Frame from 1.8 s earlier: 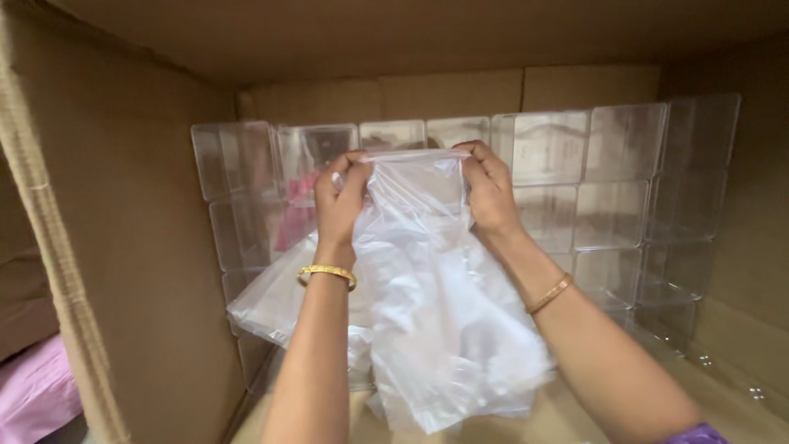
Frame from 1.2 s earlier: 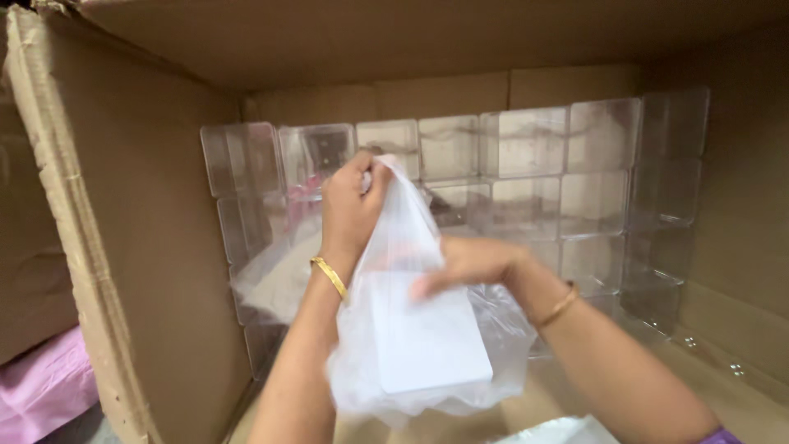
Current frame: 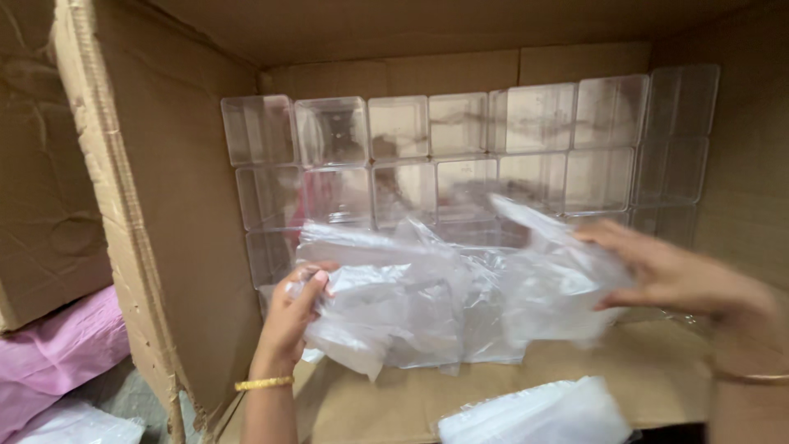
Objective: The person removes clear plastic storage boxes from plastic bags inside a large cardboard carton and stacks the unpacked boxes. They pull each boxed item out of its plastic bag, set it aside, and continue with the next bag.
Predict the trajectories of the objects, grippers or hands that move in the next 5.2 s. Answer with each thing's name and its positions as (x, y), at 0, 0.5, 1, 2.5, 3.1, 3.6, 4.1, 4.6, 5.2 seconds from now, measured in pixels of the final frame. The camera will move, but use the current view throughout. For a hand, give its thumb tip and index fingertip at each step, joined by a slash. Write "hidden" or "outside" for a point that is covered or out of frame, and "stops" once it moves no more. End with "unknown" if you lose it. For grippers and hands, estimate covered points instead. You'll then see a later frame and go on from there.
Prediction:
clear plastic box: hidden hidden hidden (379, 174) (342, 325) (352, 334) stops
clear plastic box: (265, 130) (265, 130) (265, 130) (265, 130) (265, 130) (265, 130) (265, 130) (265, 130) (289, 137)
clear plastic bag: hidden hidden (380, 278) (365, 128) (334, 302) (351, 317) stops
clear plastic bag: hidden hidden hidden hidden hidden hidden (323, 221) (313, 228) (311, 185)
bunch of clear plastic bags: (376, 296) (380, 302) (337, 315) (341, 285) (290, 260) (308, 236) (308, 247) (306, 266) (314, 245)
left hand: (324, 274)/(335, 267) (369, 265)/(383, 257) (339, 258)/(349, 229) (329, 169)/(328, 154) (330, 188)/(330, 171) (282, 141)/(320, 159) (313, 176)/(316, 170) (261, 165)/(281, 183) (253, 141)/(253, 147)
right hand: (592, 308)/(562, 245) (516, 257)/(508, 213) (401, 244)/(406, 246) (410, 140)/(408, 126) (327, 291)/(312, 279) (387, 190)/(380, 180) (352, 191)/(349, 186) (371, 200)/(369, 207) (331, 115)/(314, 91)

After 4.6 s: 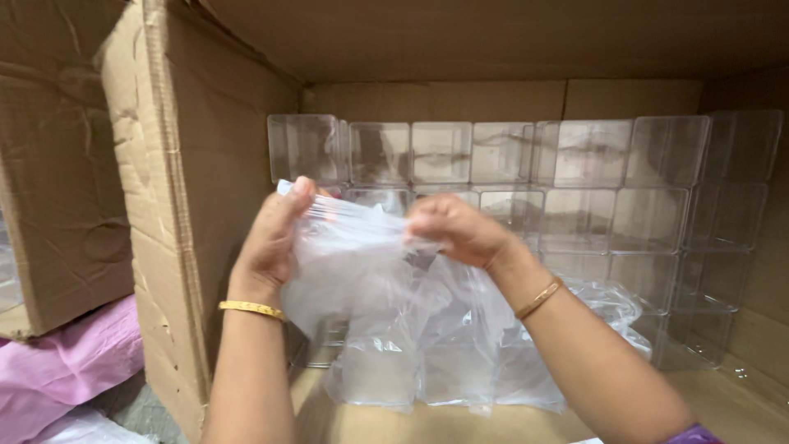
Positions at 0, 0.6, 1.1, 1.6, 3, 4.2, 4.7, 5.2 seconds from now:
clear plastic box: (304, 148) (324, 153) (400, 206) (395, 335) (403, 401) stops
clear plastic box: hidden hidden hidden hidden hidden (449, 218) (407, 233) (479, 387)
clear plastic bag: (351, 253) (342, 202) (399, 218) (391, 311) (407, 372) stops
clear plastic bag: hidden hidden hidden hidden hidden (454, 249) (409, 242) (484, 344)
bunch of clear plastic bags: (339, 290) (340, 264) (318, 287) (304, 284) (393, 278) (340, 292) (309, 314) (341, 257)
left hand: (301, 184)/(319, 202) (287, 156)/(285, 161) (345, 172)/(357, 179) (378, 186)/(379, 178) (364, 200)/(381, 214) (409, 202)/(415, 192) (363, 200)/(350, 196) (473, 196)/(465, 181)
right hand: (410, 226)/(406, 232) (366, 133)/(350, 109) (437, 160)/(425, 161) (409, 253)/(384, 247) (526, 246)/(519, 273) (502, 220)/(501, 208) (438, 197)/(435, 194) (503, 301)/(486, 290)

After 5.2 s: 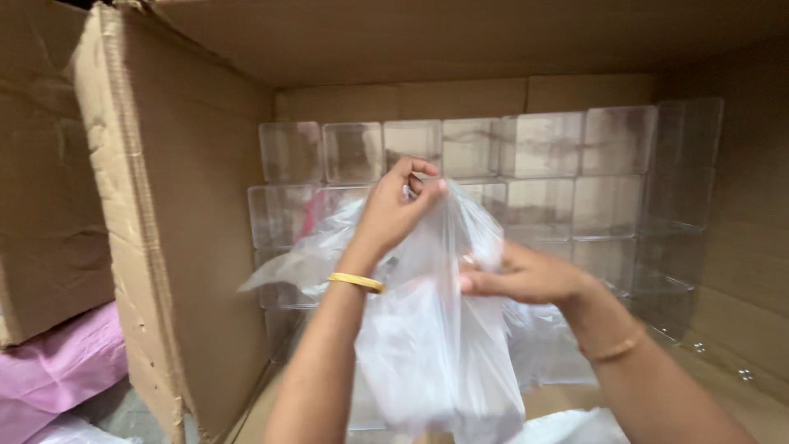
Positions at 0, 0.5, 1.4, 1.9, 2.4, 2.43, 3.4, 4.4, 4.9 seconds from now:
clear plastic box: (450, 370) (450, 388) stops
clear plastic box: hidden hidden hidden hidden (474, 217) (476, 217) (435, 210) (409, 240) (420, 220)
clear plastic bag: (450, 327) (448, 360) (470, 349) stops
bunch of clear plastic bags: (314, 253) (375, 254) (370, 244) (429, 245) (416, 254) (417, 253) (256, 249) (262, 258) (296, 324)
left hand: (439, 188)/(432, 175) (415, 170)/(441, 175) (438, 198)/(449, 202) (452, 214)/(438, 229) (435, 194)/(432, 182) (438, 192)/(437, 186) (296, 229)/(270, 212) (347, 239)/(327, 197) (414, 271)/(374, 207)
right hand: (469, 286)/(456, 278) (446, 337)/(450, 315) (474, 217)/(469, 213) (602, 198)/(588, 199) (522, 216)/(519, 200) (522, 214)/(519, 200) (465, 231)/(454, 226) (421, 256)/(422, 256) (459, 214)/(459, 171)

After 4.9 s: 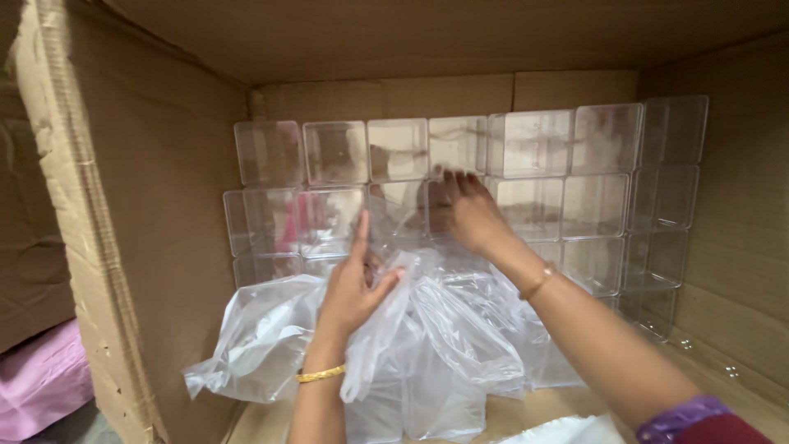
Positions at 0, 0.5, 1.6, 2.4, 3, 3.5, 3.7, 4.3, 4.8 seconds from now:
clear plastic box: (407, 222) (405, 227) (417, 241) (412, 215) (427, 215) stops
clear plastic bag: hidden hidden hidden hidden (420, 265) (410, 316) (413, 334) (434, 342) (430, 338)
bunch of clear plastic bags: (277, 335) (270, 328) (262, 323) (263, 301) (245, 296) (278, 282) (286, 285) (284, 272) (289, 279)
left hand: (402, 276)/(359, 210) (406, 287)/(372, 218) (407, 298)/(387, 225) (388, 263)/(385, 257) (336, 233)/(324, 212) (375, 258)/(388, 264) (395, 270)/(404, 276) (391, 262)/(403, 258) (397, 265)/(401, 278)
right hand: (446, 213)/(446, 169) (425, 258)/(431, 229) (440, 299)/(417, 199) (424, 250)/(424, 197) (454, 211)/(450, 210) (454, 306)/(435, 299) (433, 301)/(422, 255) (441, 243)/(430, 246) (447, 237)/(432, 241)

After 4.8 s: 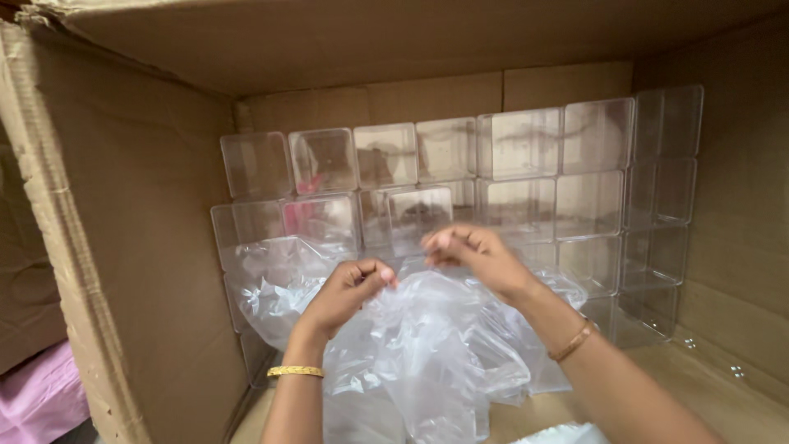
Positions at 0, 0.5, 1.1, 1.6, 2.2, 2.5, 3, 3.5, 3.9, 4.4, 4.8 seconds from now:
clear plastic box: (420, 220) (420, 220) (420, 210) (427, 248) (543, 340) (522, 389) stops
clear plastic bag: (425, 345) (425, 322) (437, 190) (446, 229) (537, 312) (522, 360) (514, 355) stops
bunch of clear plastic bags: (284, 290) (281, 288) (296, 293) (287, 297) (321, 263) (327, 259) (367, 254) (418, 285) (444, 283) (521, 207) (531, 195)
left hand: (392, 272)/(397, 284) (391, 275)/(396, 273) (378, 205)/(382, 182) (375, 227)/(380, 231) (453, 215)/(452, 197) (400, 196)/(407, 176) (406, 208)/(412, 179) (421, 237)/(412, 198) (392, 239)/(402, 255) (471, 130)/(457, 122) (480, 125)/(491, 126)
right hand: (441, 242)/(426, 246) (449, 236)/(442, 240) (466, 181)/(453, 177) (457, 229)/(445, 217) (531, 247)/(514, 253) (503, 318)/(485, 322) (437, 243)/(437, 234) (451, 232)/(443, 229) (499, 242)/(500, 261) (564, 118)/(551, 93) (579, 119)/(571, 110)

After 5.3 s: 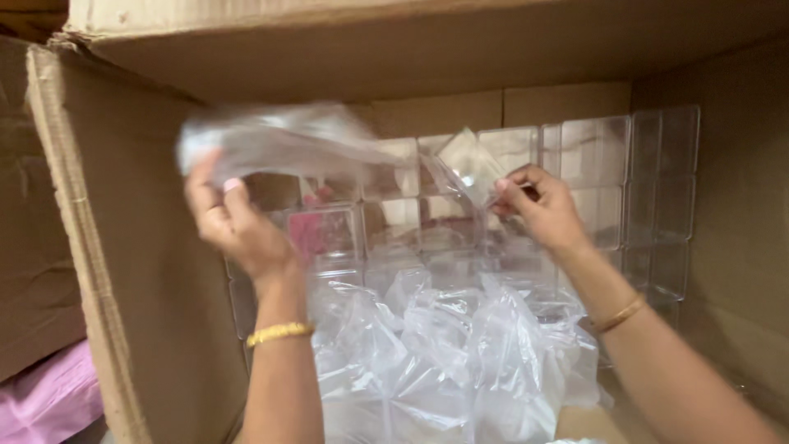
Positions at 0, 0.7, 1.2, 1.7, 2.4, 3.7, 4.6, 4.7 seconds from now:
clear plastic box: (469, 173) (369, 249) (381, 266) (396, 264) (398, 272) hidden (432, 228) (437, 240)
bunch of clear plastic bags: (277, 142) (285, 179) (328, 211) (347, 219) (348, 222) (394, 212) (468, 261) (471, 248)
left hand: (237, 180)/(217, 145) (345, 249)/(344, 207) (340, 246)/(373, 214) (355, 250)/(390, 228) (366, 251)/(394, 232) (369, 216)/(371, 211) (387, 212)/(388, 204) (391, 226)/(400, 230)
right hand: (500, 187)/(498, 186) (471, 177)/(464, 148) (477, 220)/(470, 200) (424, 315)/(409, 201) (414, 326)/(394, 218) (410, 254)/(409, 225) (479, 209)/(464, 195) (474, 225)/(462, 212)

